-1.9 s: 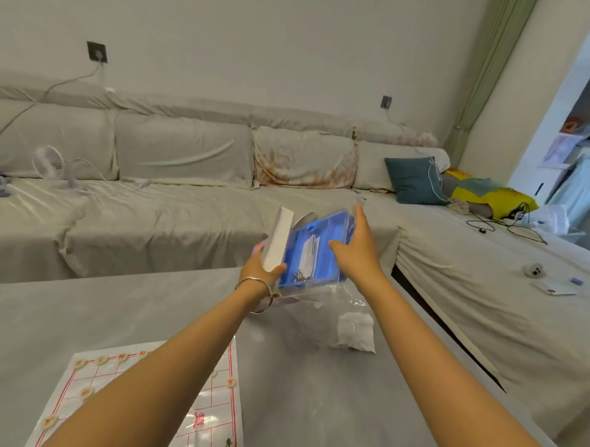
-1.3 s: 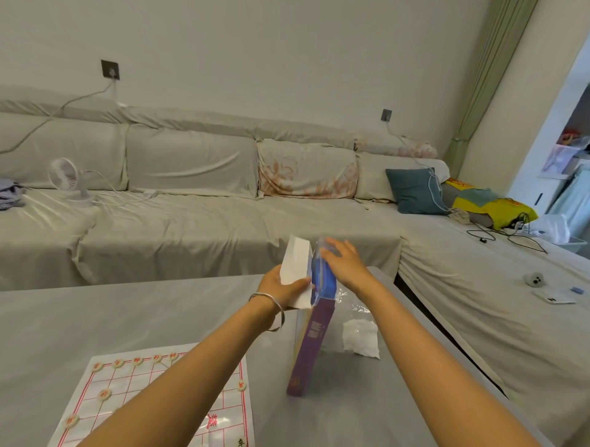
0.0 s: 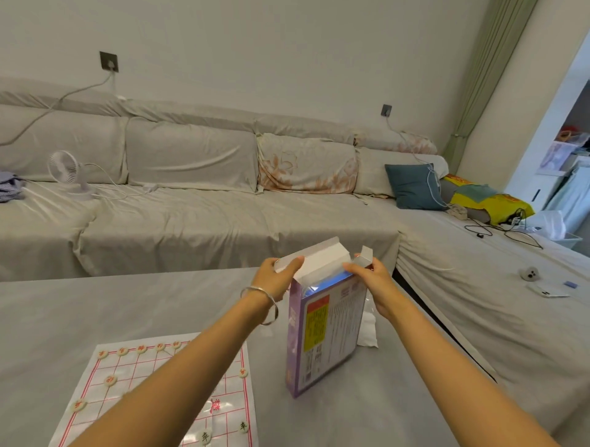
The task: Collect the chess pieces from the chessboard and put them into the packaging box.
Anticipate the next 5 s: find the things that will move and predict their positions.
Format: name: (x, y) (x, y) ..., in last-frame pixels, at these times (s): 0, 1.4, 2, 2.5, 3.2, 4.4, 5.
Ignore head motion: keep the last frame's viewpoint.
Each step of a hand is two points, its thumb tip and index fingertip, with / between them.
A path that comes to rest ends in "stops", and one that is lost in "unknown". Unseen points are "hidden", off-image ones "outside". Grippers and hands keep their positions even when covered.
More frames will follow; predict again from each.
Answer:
purple chess packaging box: (327, 324) (341, 332) (343, 336) (343, 338) (338, 314) (275, 293) (275, 293)
blue plastic tray: (328, 283) (343, 288) hidden hidden hidden (275, 280) (275, 280)
left hand: (302, 258)/(287, 259) (307, 270)/(311, 262) (318, 272)/(317, 271) (319, 273)/(316, 282) (311, 268)/(316, 289) (257, 298)/(244, 289) (319, 307)/(315, 292)
right hand: (344, 263)/(351, 258) (390, 281)/(381, 270) (387, 281)/(383, 280) (383, 283)/(386, 292) (377, 283)/(369, 295) (303, 310)/(302, 292) (353, 299)/(367, 316)

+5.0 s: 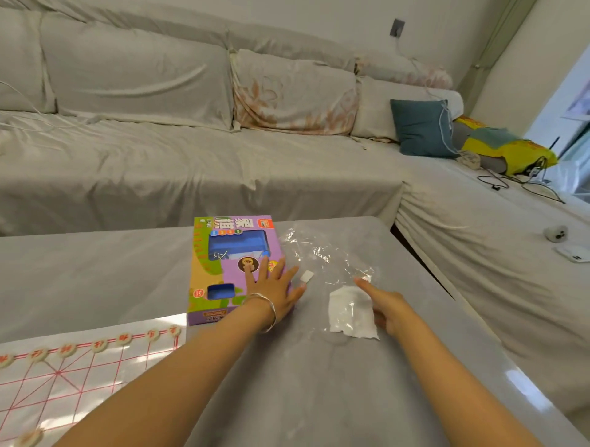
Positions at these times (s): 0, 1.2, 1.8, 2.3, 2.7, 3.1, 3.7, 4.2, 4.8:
clear plastic wrapper with white tissue: (341, 288) (304, 282) (101, 343) outside outside hidden hidden hidden hidden
left hand: (300, 284)/(295, 262) (304, 303)/(307, 308) outside/(18, 368) unknown
right hand: (349, 275)/(365, 294) (330, 278)/(327, 275) outside unknown

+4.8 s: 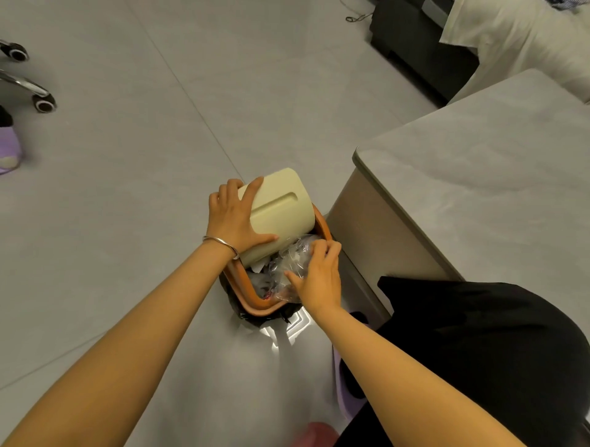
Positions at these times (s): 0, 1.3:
cream trash can swing lid: (275, 214) (279, 245)
left hand: (277, 236)/(258, 178) (291, 251)/(269, 203)
right hand: (287, 269)/(309, 252) (323, 257)/(317, 235)

